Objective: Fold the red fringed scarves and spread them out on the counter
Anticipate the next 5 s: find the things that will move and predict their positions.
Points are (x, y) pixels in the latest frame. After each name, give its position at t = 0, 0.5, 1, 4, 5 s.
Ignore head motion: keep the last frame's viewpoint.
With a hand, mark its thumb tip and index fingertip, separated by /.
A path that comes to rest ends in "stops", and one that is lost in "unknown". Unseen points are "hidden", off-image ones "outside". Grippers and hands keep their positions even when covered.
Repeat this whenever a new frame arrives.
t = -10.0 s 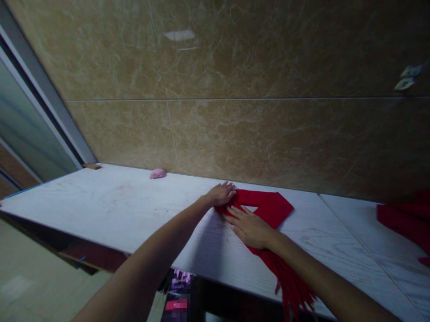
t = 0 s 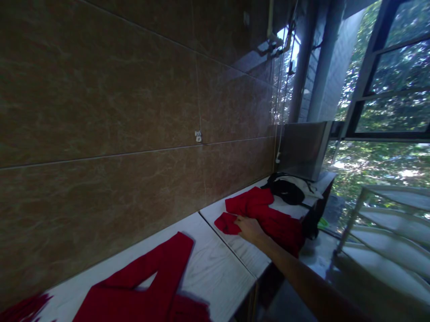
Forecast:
red fringed scarf: (250, 199) (250, 199) (250, 199) (243, 230) (242, 229)
crumpled red fringed scarf: (269, 222) (187, 226) (208, 222) hidden hidden
right hand: (240, 235)/(232, 224) (198, 227)/(187, 216) (221, 243)/(223, 241) (243, 209)/(246, 204) (249, 203)/(251, 203)

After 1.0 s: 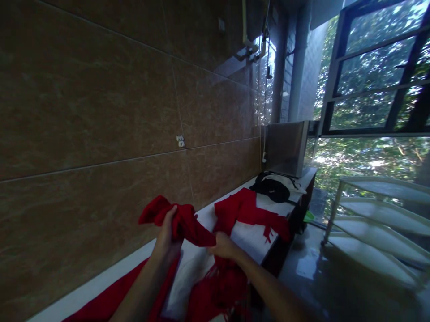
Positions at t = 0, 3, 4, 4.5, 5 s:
red fringed scarf: (243, 208) (231, 234) stops
left hand: (176, 206)/(181, 208) (163, 250)/(164, 252) (205, 219)/(203, 228) (202, 217)/(201, 223) (205, 217)/(201, 219)
right hand: (209, 251)/(210, 248) (231, 211)/(233, 206) (238, 205)/(240, 204) (243, 203)/(245, 209) unknown

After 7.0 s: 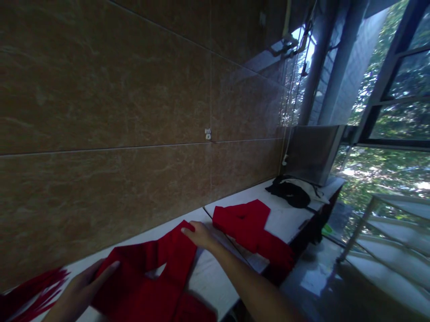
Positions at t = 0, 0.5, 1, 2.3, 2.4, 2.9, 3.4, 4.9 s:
red fringed scarf: (155, 288) (247, 227) (290, 209) (248, 224) stops
right hand: (181, 229)/(184, 233) (267, 187)/(260, 186) (302, 163)/(299, 167) unknown

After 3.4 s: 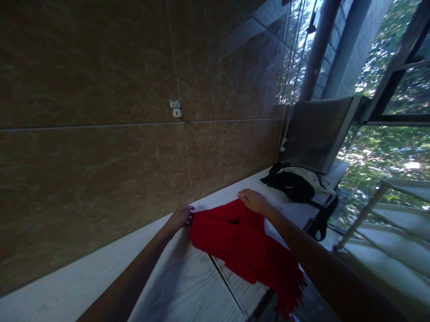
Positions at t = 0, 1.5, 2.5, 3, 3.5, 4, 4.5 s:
left hand: (192, 205)/(196, 210) (191, 213)/(193, 218) (224, 254)/(226, 257) (238, 248)/(233, 258) (232, 249)/(224, 257) (231, 245)/(225, 254) (231, 247)/(224, 258)
right hand: (238, 196)/(236, 196) (248, 197)/(251, 196) (271, 276)/(267, 271) (275, 235)/(274, 240) (269, 236)/(271, 248) (266, 238)/(270, 248) (260, 253)/(260, 265)

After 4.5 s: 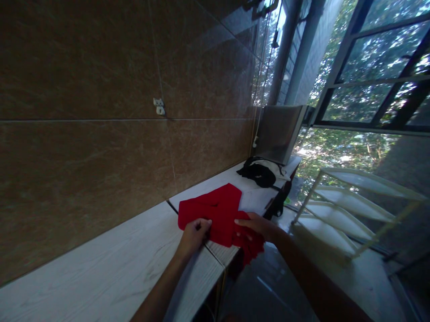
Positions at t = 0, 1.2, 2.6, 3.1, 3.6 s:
red fringed scarf: (218, 216) (217, 215) (218, 220) (218, 221) (236, 203)
left hand: (213, 220)/(208, 231) (181, 217)/(178, 215) (196, 205)/(196, 201) (192, 206)/(195, 204) (214, 191)/(214, 192)
right hand: (234, 221)/(234, 231) (236, 237)/(234, 229) (225, 183)/(226, 179) unknown

